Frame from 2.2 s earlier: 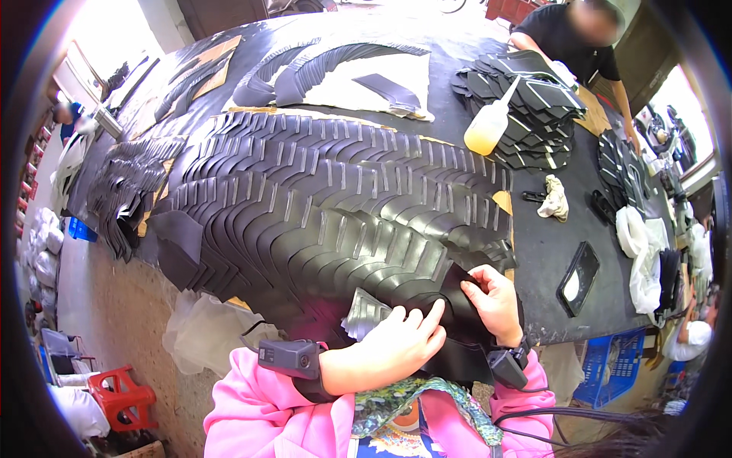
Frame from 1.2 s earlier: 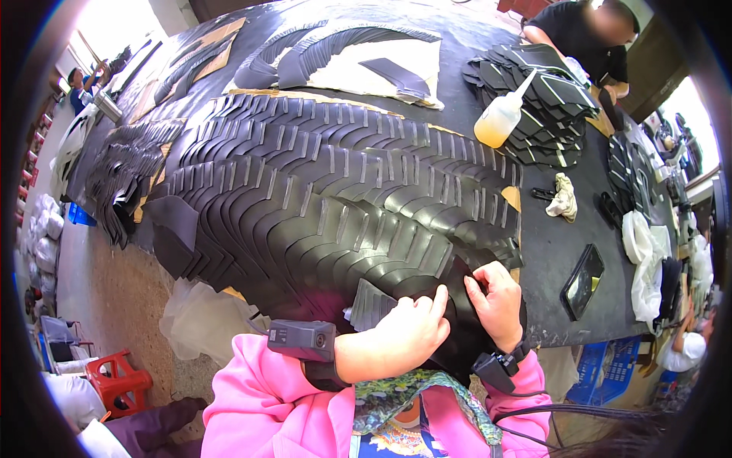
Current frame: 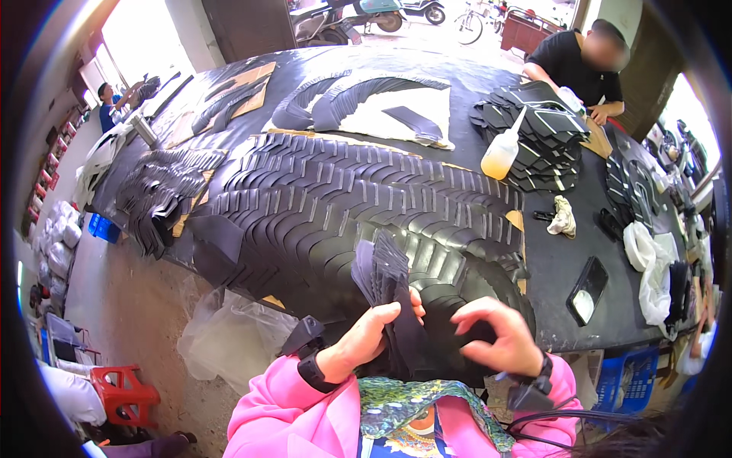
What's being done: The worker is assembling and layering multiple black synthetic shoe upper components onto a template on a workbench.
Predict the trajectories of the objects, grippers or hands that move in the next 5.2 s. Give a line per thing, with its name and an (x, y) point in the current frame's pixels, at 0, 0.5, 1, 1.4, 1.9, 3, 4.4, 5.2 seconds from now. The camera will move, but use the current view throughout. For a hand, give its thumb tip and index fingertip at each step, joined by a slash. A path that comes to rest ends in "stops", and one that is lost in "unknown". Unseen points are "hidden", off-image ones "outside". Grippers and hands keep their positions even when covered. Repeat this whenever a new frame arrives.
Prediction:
stack of black shoe upper pieces: (391, 295) (398, 300) (396, 296) (395, 298) (392, 323) (390, 318) (405, 301) (373, 304)
curved black shoe upper piece: hidden hidden (429, 336) (487, 302) (472, 299) (469, 300) (479, 286) hidden
curved black shoe upper piece: hidden hidden hidden hidden hidden hidden (442, 317) (460, 294)
left hand: (399, 306)/(418, 300) (427, 335)/(419, 277) (407, 330)/(432, 295) (393, 338)/(422, 301) (432, 341)/(453, 319) (435, 333)/(446, 312) (425, 334)/(437, 308) (413, 334)/(432, 315)
right hand: (459, 351)/(460, 319) (423, 348)/(427, 322) (439, 324)/(444, 314) (494, 278)/(498, 273) (477, 285)/(481, 279) (478, 282)/(486, 284) (446, 320)/(443, 296) (458, 280)/(461, 274)

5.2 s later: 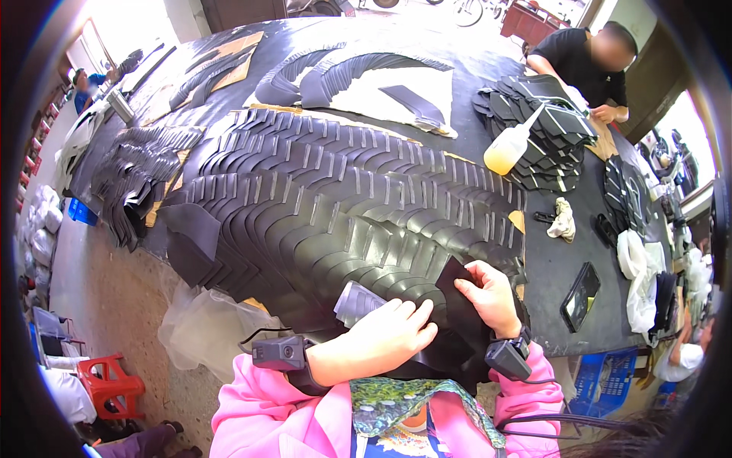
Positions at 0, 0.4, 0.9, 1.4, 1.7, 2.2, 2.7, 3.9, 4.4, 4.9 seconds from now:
stack of black shoe upper pieces: (366, 309) (368, 301) (367, 299) (366, 297) (417, 343) (394, 303) (390, 304) (355, 296) stops
curved black shoe upper piece: hidden hidden hidden hidden hidden hidden (423, 352) (449, 296) stops
right hand: (456, 283)/(459, 276) (458, 283)/(462, 276) (462, 274)/(471, 279) (459, 274)/(465, 270) (460, 277)/(452, 262) (415, 360)/(423, 323) (430, 335)/(430, 319) (448, 271)/(451, 265) (450, 263)/(458, 264) (448, 263)/(457, 262)

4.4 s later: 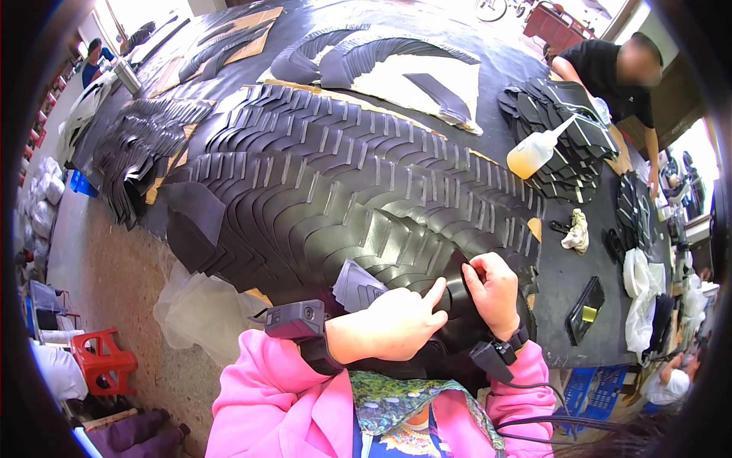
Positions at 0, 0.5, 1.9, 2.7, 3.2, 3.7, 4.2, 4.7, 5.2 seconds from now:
stack of black shoe upper pieces: (364, 291) (362, 290) (380, 290) (344, 295) (350, 288) (356, 289) (356, 288) (353, 284) (392, 347)
curved black shoe upper piece: (461, 297) (460, 301) (478, 299) hidden hidden hidden hidden hidden hidden
curved black shoe upper piece: hidden hidden (419, 341) (453, 291) (453, 292) (451, 290) (449, 290) (450, 291) (458, 291)
left hand: (417, 332)/(426, 318) (414, 332)/(425, 319) (384, 338)/(399, 277) (390, 335)/(410, 324) (405, 318)/(409, 313) (412, 322)/(411, 313) (411, 322)/(410, 313) (408, 317)/(411, 306) (352, 348)/(385, 327)
right hand: (466, 267)/(473, 268) (464, 266)/(472, 265) (443, 328)/(435, 313) (451, 273)/(454, 259) (450, 275)/(453, 260) (457, 263)/(464, 263) (455, 261)/(463, 260) (450, 255)/(451, 244) (467, 263)/(468, 240)

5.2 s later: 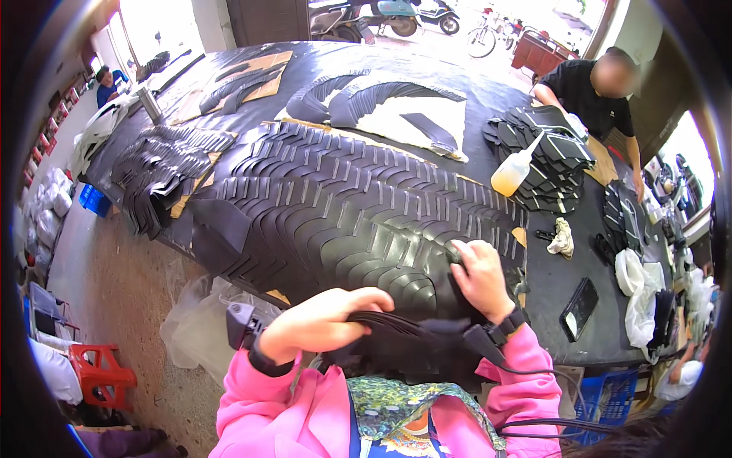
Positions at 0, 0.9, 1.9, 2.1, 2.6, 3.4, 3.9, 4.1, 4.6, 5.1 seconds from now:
stack of black shoe upper pieces: (395, 327) (379, 284) (376, 283) (381, 285) (377, 330) (346, 286) stops
curved black shoe upper piece: hidden (404, 303) (404, 318) (416, 325) (443, 284) (434, 282) stops
left hand: (360, 329)/(388, 311) (402, 313)/(399, 283) (385, 315)/(393, 282) (381, 315)/(392, 279) (392, 353)/(423, 332) (399, 312)/(419, 301) (402, 307)/(410, 298) (400, 308)/(409, 298) (402, 305)/(409, 295) (406, 295)/(413, 282)
right hand: (456, 265)/(456, 245) (414, 324)/(413, 296) (413, 313)/(408, 300) (432, 303)/(426, 293) (443, 265)/(443, 261) (438, 266)/(439, 262) (436, 266)/(441, 258) (438, 265)/(441, 257) (438, 263)/(441, 256) (430, 256)/(432, 250)

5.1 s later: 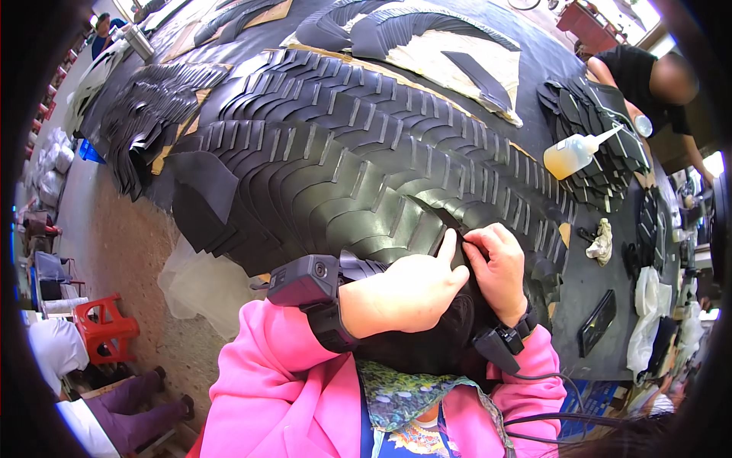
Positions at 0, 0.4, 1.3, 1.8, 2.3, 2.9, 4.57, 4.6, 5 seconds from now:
stack of black shoe upper pieces: (361, 269) (362, 269) (367, 270) (367, 269) (404, 325) (381, 287) (343, 285) (343, 284) (347, 277)
curved black shoe upper piece: (469, 282) (468, 280) (470, 279) (469, 278) (471, 272) (474, 296) hidden hidden hidden
left hand: (432, 295)/(443, 280) (431, 294)/(438, 279) (433, 298)/(442, 287) (429, 299)/(438, 288) (386, 327)/(404, 305) (388, 320)/(410, 285) (395, 324)/(414, 312) (396, 322)/(414, 311) (405, 313)/(412, 307)
right hand: (467, 245)/(472, 239) (467, 250)/(470, 243) (467, 236)/(475, 238) (460, 228)/(474, 228) (476, 233)/(495, 224) (397, 345)/(414, 317) (451, 258)/(450, 244) (451, 258)/(450, 245) (452, 254)/(460, 240)

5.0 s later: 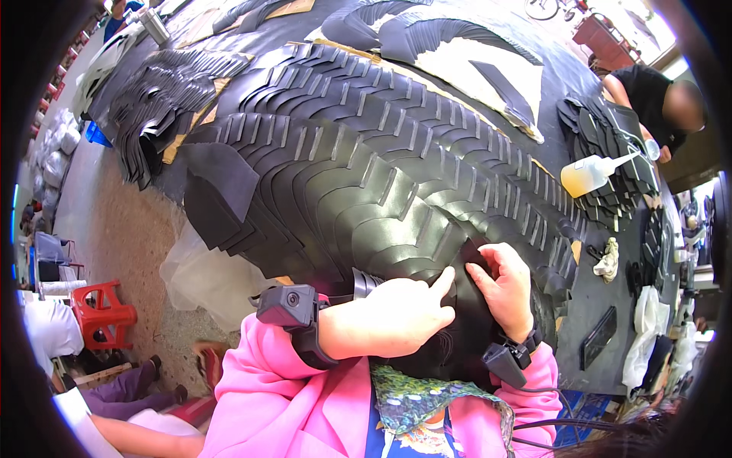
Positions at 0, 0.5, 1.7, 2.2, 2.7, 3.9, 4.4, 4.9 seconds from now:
stack of black shoe upper pieces: (367, 284) (369, 284) (419, 346) (480, 312) (469, 308) (459, 305) (433, 298) (407, 304)
curved black shoe upper piece: (470, 290) (471, 289) (483, 307) (529, 320) (529, 320) (529, 320) hidden hidden
curved black shoe upper piece: hidden hidden hidden hidden hidden (465, 345) (494, 362) (459, 362)
left hand: (425, 323)/(430, 316) (430, 319)/(432, 313) (405, 364)/(441, 341) (484, 343)/(502, 322) (476, 347)/(488, 313) (454, 350)/(480, 310) (436, 312)/(451, 290) (427, 340)/(426, 301)
right hand: (471, 266)/(480, 252) (477, 258)/(482, 252) (484, 286)/(498, 254) (465, 372)/(492, 346) (481, 360)/(484, 341) (470, 353)/(473, 346) (530, 334)/(537, 328) (483, 336)/(495, 335)

